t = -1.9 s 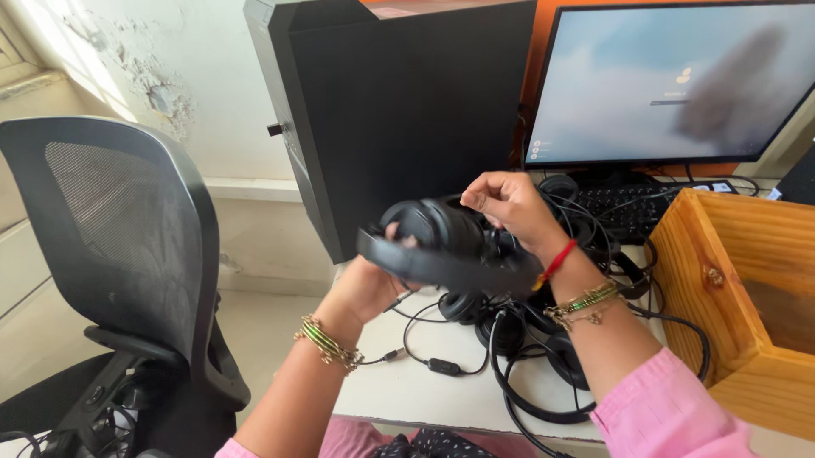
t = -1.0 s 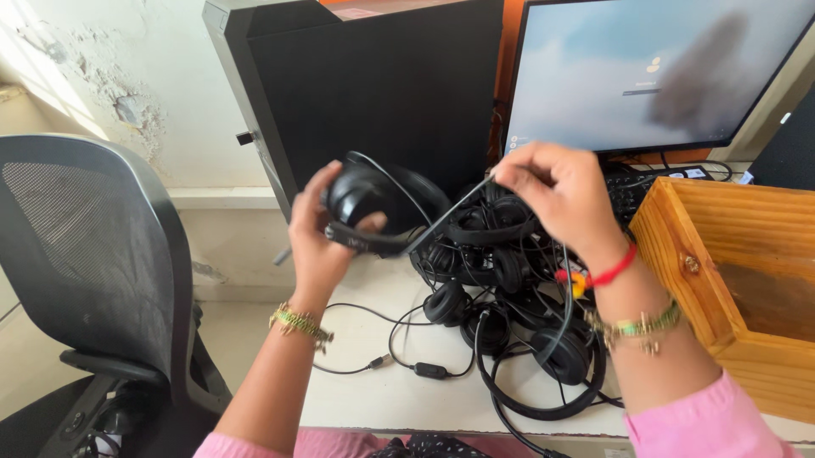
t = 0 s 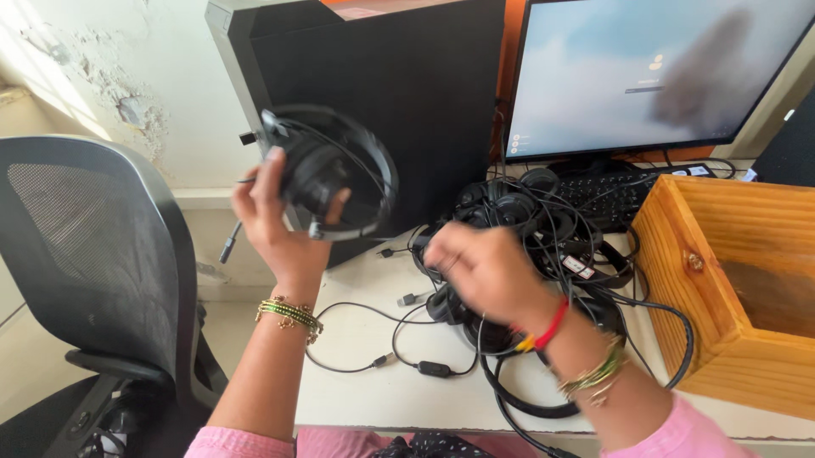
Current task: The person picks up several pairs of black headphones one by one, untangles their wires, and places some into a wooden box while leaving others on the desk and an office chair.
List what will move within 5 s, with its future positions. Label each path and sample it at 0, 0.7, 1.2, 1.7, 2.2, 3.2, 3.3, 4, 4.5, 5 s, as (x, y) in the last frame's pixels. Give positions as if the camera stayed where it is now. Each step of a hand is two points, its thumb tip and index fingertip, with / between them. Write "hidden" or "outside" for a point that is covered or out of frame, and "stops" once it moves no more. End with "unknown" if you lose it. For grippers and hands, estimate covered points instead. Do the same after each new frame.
black headphones with microphone: (329, 174) (400, 188) (373, 222) (434, 287) (656, 196) (782, 264) (775, 268) (780, 265) (759, 256) (759, 256)
left hand: (345, 188)/(276, 149) (371, 206)/(338, 144) (385, 244)/(333, 192) (425, 302)/(416, 222) (583, 187)/(580, 165) (794, 219)/(768, 244) (810, 239)/(718, 243) (812, 278)/(811, 251) (486, 218)/(493, 196) (474, 206)/(480, 193)
right hand: (430, 252)/(432, 257) (439, 244)/(436, 248) (456, 245)/(459, 241) (457, 241)/(462, 237) (698, 158)/(661, 143) (794, 247)/(790, 245) (781, 248)/(778, 247) (777, 226)/(760, 246) (725, 183)/(716, 176) (522, 231)/(523, 190)

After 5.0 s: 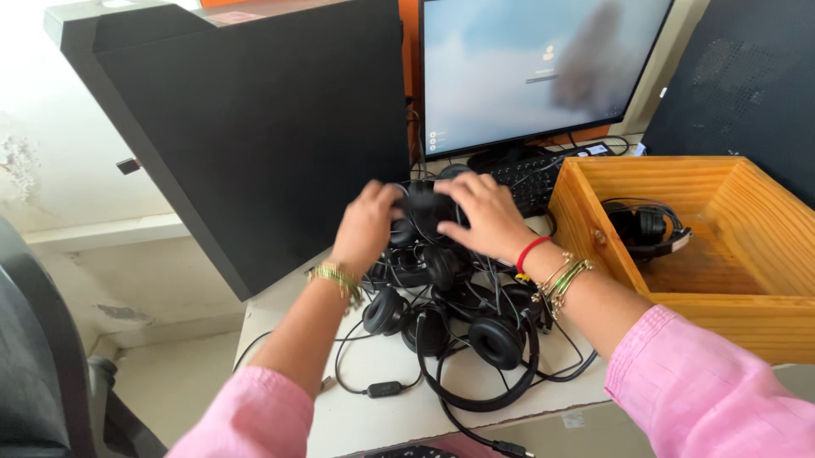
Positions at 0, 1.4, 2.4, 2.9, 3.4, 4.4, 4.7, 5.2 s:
black boAt headphones with peeling headband: (418, 219) (437, 169) (419, 171) (407, 180) (432, 191) (413, 164) (382, 128) (60, 28)
left hand: (396, 211)/(399, 198) (375, 126)/(319, 105) (399, 235)/(409, 190) (365, 207)/(370, 175) (403, 206)/(400, 188) (406, 195)/(364, 179) (370, 157)/(335, 144) (63, 54)/(6, 40)
right hand: (445, 231)/(440, 189) (474, 113)/(478, 133) (467, 101)/(469, 114) (455, 174)/(475, 139) (458, 180)/(500, 135) (467, 191)/(500, 151) (410, 230)/(404, 201) (495, 208)/(503, 204)

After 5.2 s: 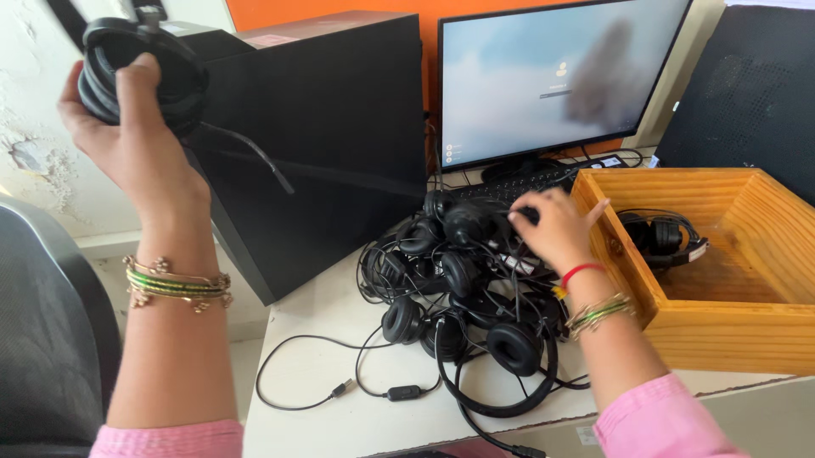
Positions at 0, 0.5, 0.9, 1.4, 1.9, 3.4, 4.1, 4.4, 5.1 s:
black boAt headphones with peeling headband: (134, 45) (336, 97) (326, 98) (258, 118) (365, 234) (460, 348) (341, 190) (441, 338) (255, 153)
left hand: (139, 67)/(89, 54) (346, 141)/(313, 130) (346, 147)/(290, 125) (268, 153)/(285, 146) (340, 270)/(324, 220) (388, 348)/(438, 291) (326, 223)/(296, 173) (385, 334)/(420, 292) (213, 222)/(274, 159)
right hand: (511, 217)/(518, 214) (457, 216)/(463, 168) (439, 234)/(437, 241) (460, 254)/(451, 257) (566, 183)/(564, 196) (510, 206)/(512, 202) (475, 257)/(478, 254) (472, 252)/(476, 246) (447, 240)/(448, 229)

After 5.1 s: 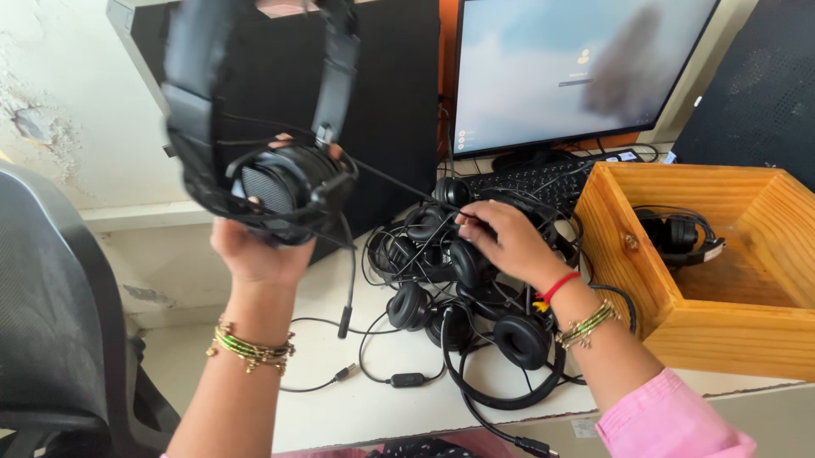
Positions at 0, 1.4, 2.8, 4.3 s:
black boAt headphones with peeling headband: (265, 134) (486, 217) (770, 203) (743, 227)
left hand: (222, 205)/(285, 140) (423, 253)/(423, 189) (780, 246)/(736, 205) (561, 225)/(565, 210)
right hand: (460, 230)/(461, 219) (498, 237)/(489, 241) (775, 214)/(760, 211) (774, 209)/(794, 209)

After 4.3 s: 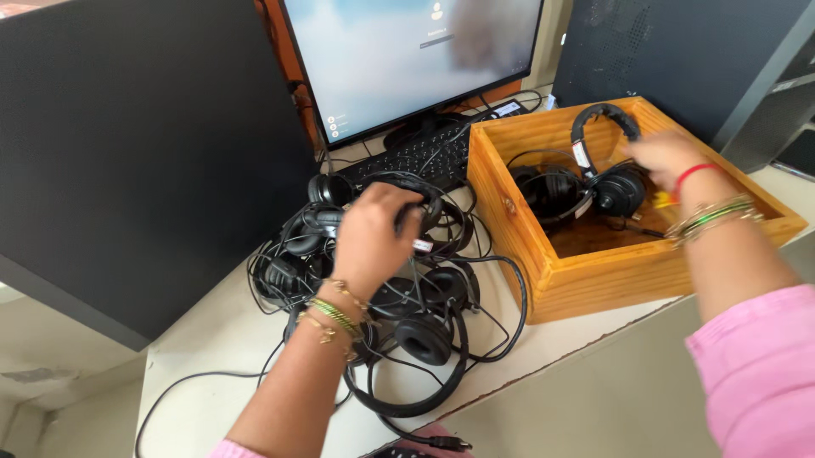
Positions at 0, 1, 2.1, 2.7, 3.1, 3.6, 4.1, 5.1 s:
black headphones with white label: (382, 214) (354, 214) (265, 196) (265, 226) (267, 231) (268, 230) (262, 238) (253, 240)
left hand: (414, 214)/(416, 197) (312, 231)/(307, 216) (234, 232)/(220, 212) (250, 245)/(278, 233) (255, 247)/(271, 234) (256, 253)/(254, 246) (257, 268)/(267, 261) (270, 289)/(267, 246)
right hand: (624, 144)/(642, 140) (407, 197)/(416, 195) (212, 119)/(197, 72) (197, 158)/(191, 113) (202, 156)/(201, 109) (209, 151)/(211, 105) (213, 161)/(215, 117) (202, 159)/(205, 112)

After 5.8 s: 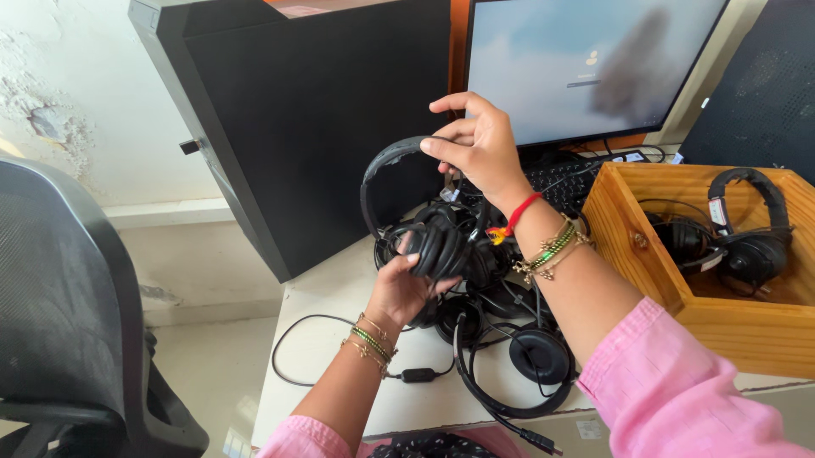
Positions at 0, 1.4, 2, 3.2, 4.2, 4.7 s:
black headphones with white label: (425, 214) (425, 201) (353, 154) (389, 209) (351, 143) (364, 201)
left hand: (415, 255)/(428, 224) (405, 240)/(411, 221) (352, 203)/(371, 188) (383, 240)/(353, 181) (337, 188)/(272, 152) (353, 228)/(335, 178)
right hand: (428, 145)/(435, 112) (418, 231)/(423, 217) (412, 254)/(413, 240) (514, 149)/(528, 142) (415, 324)/(398, 296) (503, 201)/(499, 191)

